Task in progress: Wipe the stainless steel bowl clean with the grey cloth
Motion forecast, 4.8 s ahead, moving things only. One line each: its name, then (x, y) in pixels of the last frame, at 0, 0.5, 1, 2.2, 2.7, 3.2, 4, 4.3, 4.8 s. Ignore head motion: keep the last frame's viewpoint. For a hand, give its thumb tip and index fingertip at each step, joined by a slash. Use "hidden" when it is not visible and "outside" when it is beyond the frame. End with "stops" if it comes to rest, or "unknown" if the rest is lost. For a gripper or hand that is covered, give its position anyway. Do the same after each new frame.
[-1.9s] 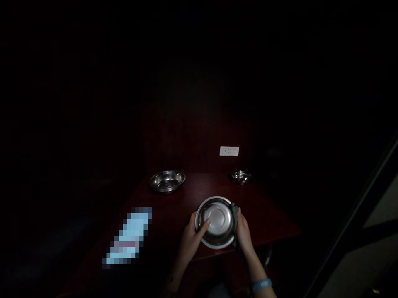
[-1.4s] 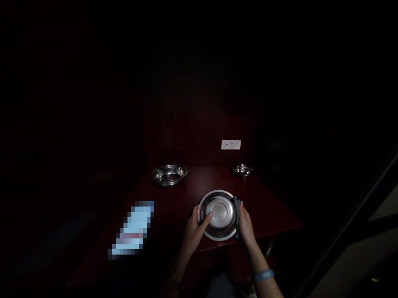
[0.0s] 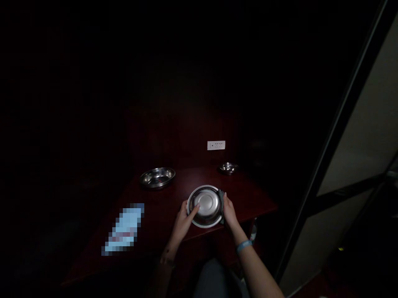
left hand: (197, 205)/(195, 201) (199, 203)/(195, 201) (194, 200)/(192, 194) (192, 199)/(191, 196) (192, 200)/(191, 197) (191, 198)/(185, 193) (192, 199)/(186, 192) (193, 200)/(190, 191) (197, 202)/(194, 192)

